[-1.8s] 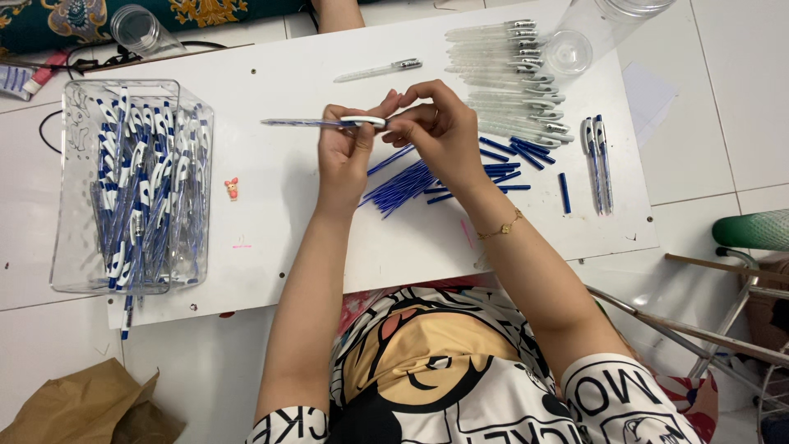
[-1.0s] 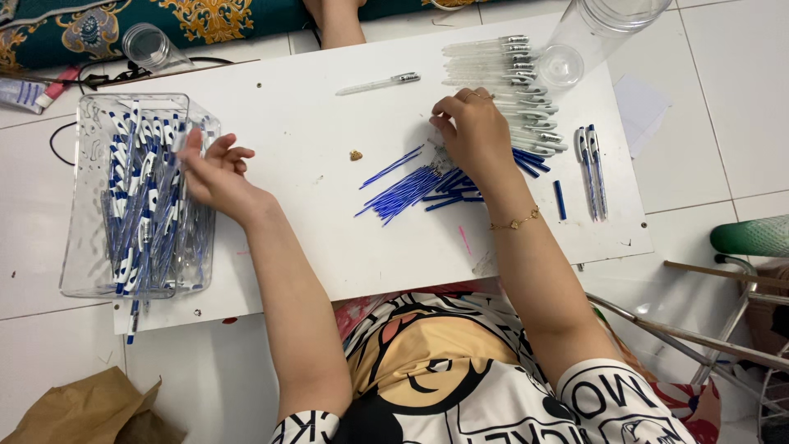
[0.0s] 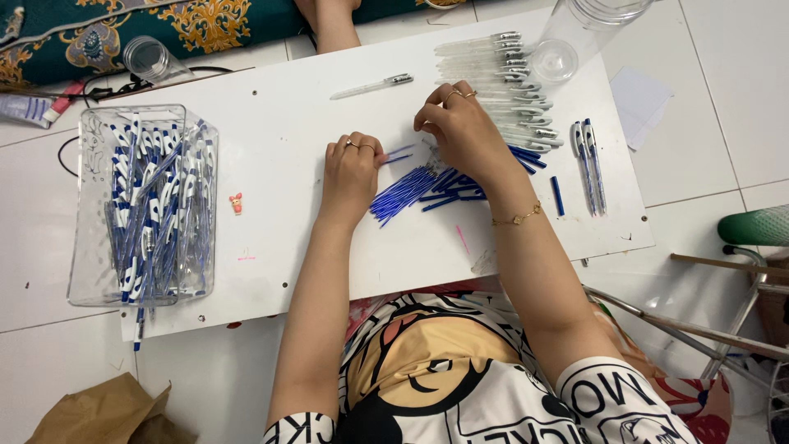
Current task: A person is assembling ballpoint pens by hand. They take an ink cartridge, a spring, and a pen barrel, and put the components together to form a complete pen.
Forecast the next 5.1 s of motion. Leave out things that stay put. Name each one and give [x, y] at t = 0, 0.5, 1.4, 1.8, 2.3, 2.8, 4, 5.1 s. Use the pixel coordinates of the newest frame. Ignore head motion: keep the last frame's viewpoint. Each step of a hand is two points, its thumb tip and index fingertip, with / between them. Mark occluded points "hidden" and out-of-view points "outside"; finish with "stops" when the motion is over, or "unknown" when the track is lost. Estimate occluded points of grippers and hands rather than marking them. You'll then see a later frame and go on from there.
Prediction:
thin blue ink cartridge: [387, 153] [379, 143] [384, 147] [384, 143] [385, 142] [373, 135] [314, 131] [327, 134]
clear pen barrel with white clip: hidden hidden hidden hidden hidden [483, 102] [403, 140] [404, 149]
left hand: [387, 153]/[376, 159] [377, 142]/[368, 151] [390, 149]/[387, 151] [378, 143]/[379, 145] [377, 143]/[378, 146] [374, 139]/[373, 139] [304, 125]/[301, 125] [317, 125]/[314, 125]
right hand: [425, 125]/[422, 129] [412, 126]/[411, 130] [393, 140]/[387, 125] [483, 101]/[478, 90] [496, 106]/[479, 100] [453, 108]/[461, 107] [386, 140]/[373, 136] [380, 149]/[369, 149]

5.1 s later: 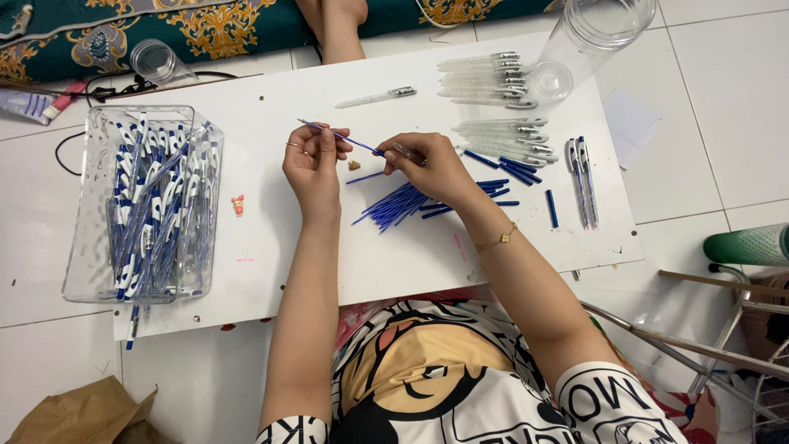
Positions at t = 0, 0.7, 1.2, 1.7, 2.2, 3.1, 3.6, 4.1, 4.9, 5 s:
thin blue ink cartridge: [339, 136] [345, 124] [424, 163] [427, 159] [422, 157] hidden hidden hidden hidden hidden
clear pen barrel with white clip: [411, 154] [422, 139] [479, 97] [488, 91] [457, 116] [393, 137] [384, 151] [384, 154] [389, 145] [398, 136]
short blue plastic tube: [381, 153] [378, 155] [409, 194] [410, 190] [402, 181] hidden hidden hidden hidden hidden
left hand: [327, 128]/[324, 128] [363, 135]/[367, 139] [411, 184]/[417, 189] [412, 182]/[416, 185] [406, 173]/[412, 174] [335, 131]/[354, 134] [326, 131]/[345, 135] [327, 131]/[348, 136] [327, 128]/[353, 137] [327, 131]/[357, 161]
right hand: [387, 153]/[376, 153] [403, 124]/[391, 124] [505, 73]/[490, 55] [505, 72]/[491, 53] [481, 82]/[460, 65] [384, 140]/[377, 140] [372, 159]/[361, 153] [372, 162]/[360, 157] [384, 148]/[371, 145] [392, 138]/[380, 135]

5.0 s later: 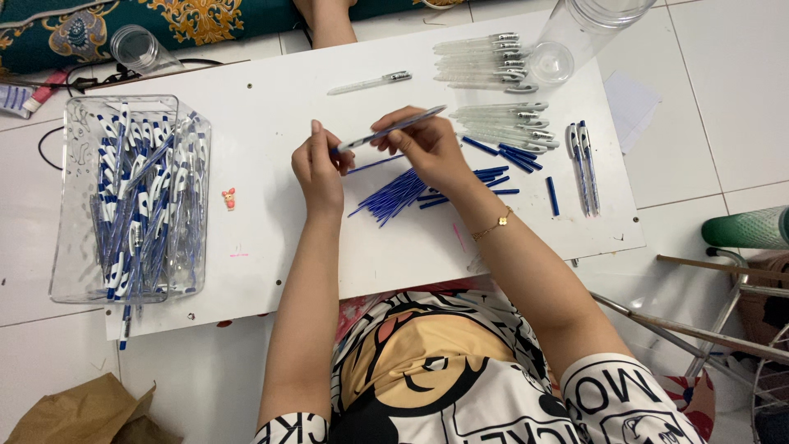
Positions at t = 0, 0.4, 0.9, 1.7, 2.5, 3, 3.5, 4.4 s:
clear pen barrel with white clip: [391, 128] [405, 118] [406, 117] [127, 124] hidden hidden hidden hidden
thin blue ink cartridge: [374, 164] [374, 164] [374, 164] [374, 164] [374, 164] [390, 164] [381, 154] [387, 160]
left hand: [316, 124]/[348, 154] [337, 124]/[354, 151] [341, 124]/[361, 144] [198, 145]/[200, 155] [370, 165]/[365, 157] [382, 153]/[374, 160] [368, 141]/[361, 152] [376, 149]/[371, 153]
right hand: [384, 131]/[372, 127] [396, 120]/[384, 116] [397, 119]/[385, 115] [407, 110]/[400, 112] [455, 104]/[449, 96] [414, 131]/[418, 129] [404, 137]/[399, 134] [400, 146]/[390, 136]

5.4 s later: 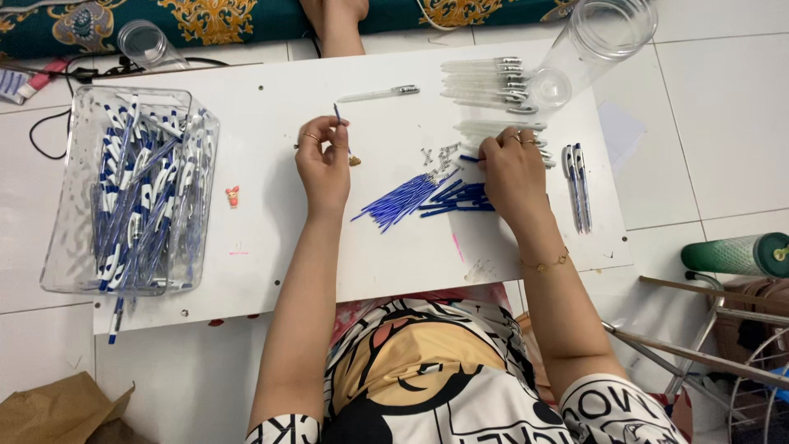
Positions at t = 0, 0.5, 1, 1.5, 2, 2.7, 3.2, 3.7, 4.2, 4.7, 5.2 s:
thin blue ink cartridge: [338, 126] [326, 127] [322, 122] [325, 124] [328, 124] [332, 117] [392, 116] [405, 136] [403, 138] [398, 139] [393, 135]
short blue plastic tube: [475, 160] [384, 123] [380, 140] [379, 141] [379, 142] [371, 146] [371, 141] [373, 157] [370, 156] [363, 157] [358, 156]
clear pen barrel with white clip: hidden hidden hidden hidden hidden hidden [503, 114] [494, 91] [489, 97] [484, 99] [478, 98]
left hand: [342, 126]/[343, 123] [318, 121]/[319, 120] [313, 119]/[312, 118] [316, 120]/[315, 121] [321, 119]/[320, 119] [353, 129]/[359, 130] [376, 137]/[379, 136] [389, 150]/[387, 146] [386, 148]/[385, 145] [383, 146]/[383, 143] [378, 140]/[381, 138]
right hand: [486, 160]/[489, 156] [394, 126]/[387, 124] [393, 140]/[387, 138] [393, 141]/[387, 138] [392, 144]/[386, 140] [451, 117]/[450, 107] [493, 119]/[492, 114] [525, 75]/[512, 77] [518, 80]/[503, 85] [502, 80]/[496, 88] [492, 85]/[492, 86]

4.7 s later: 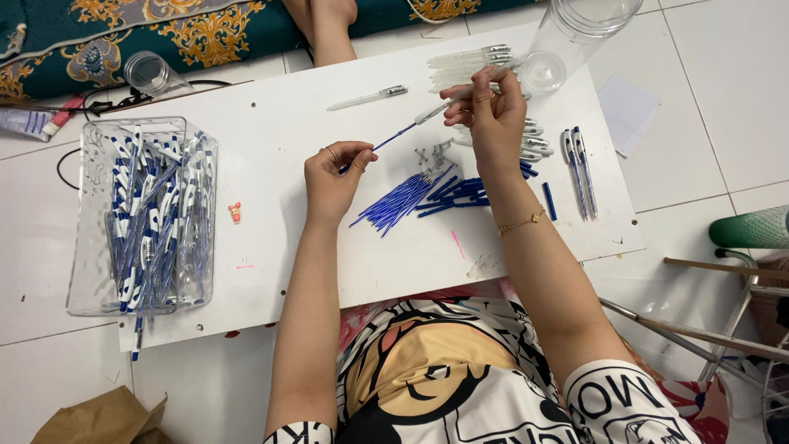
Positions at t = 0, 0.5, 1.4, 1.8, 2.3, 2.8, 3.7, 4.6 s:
clear pen barrel with white clip: [464, 95] [457, 95] [425, 121] [408, 133] [394, 142] [393, 143] [415, 122] [413, 124]
left hand: [371, 151]/[370, 148] [364, 146]/[367, 143] [368, 149]/[375, 146] [366, 148]/[371, 142] [348, 139]/[363, 133] [346, 139]/[362, 133] [360, 140]/[370, 157] [358, 141]/[368, 159]
right hand: [480, 74]/[476, 83] [469, 80]/[470, 81] [437, 98]/[436, 99] [419, 111]/[418, 114] [396, 130]/[397, 131] [394, 133]/[395, 134] [422, 109]/[426, 116] [418, 113]/[425, 118]

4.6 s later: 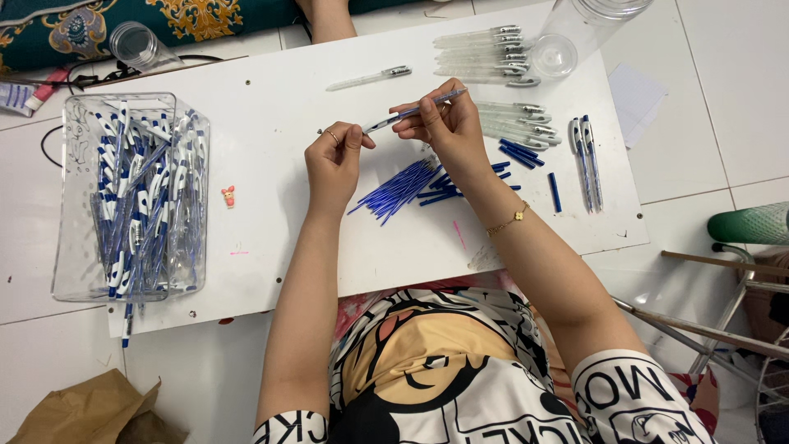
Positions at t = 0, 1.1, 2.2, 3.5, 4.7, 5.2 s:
clear pen barrel with white clip: [415, 110] [130, 146] hidden hidden hidden hidden
thin blue ink cartridge: hidden hidden [388, 172] [372, 141] [358, 155] [338, 130]
small metal spring: hidden hidden hidden [402, 126] [385, 132] [303, 117]
left hand: [357, 126]/[367, 146] [168, 147]/[169, 128] [391, 172]/[383, 170] [372, 138]/[371, 141] [377, 144]/[377, 144] [326, 121]/[321, 129]
right hand: [422, 98]/[429, 105] [442, 85]/[443, 89] [421, 138]/[419, 133] [410, 121]/[405, 115] [427, 105]/[429, 95] [462, 112]/[457, 94]

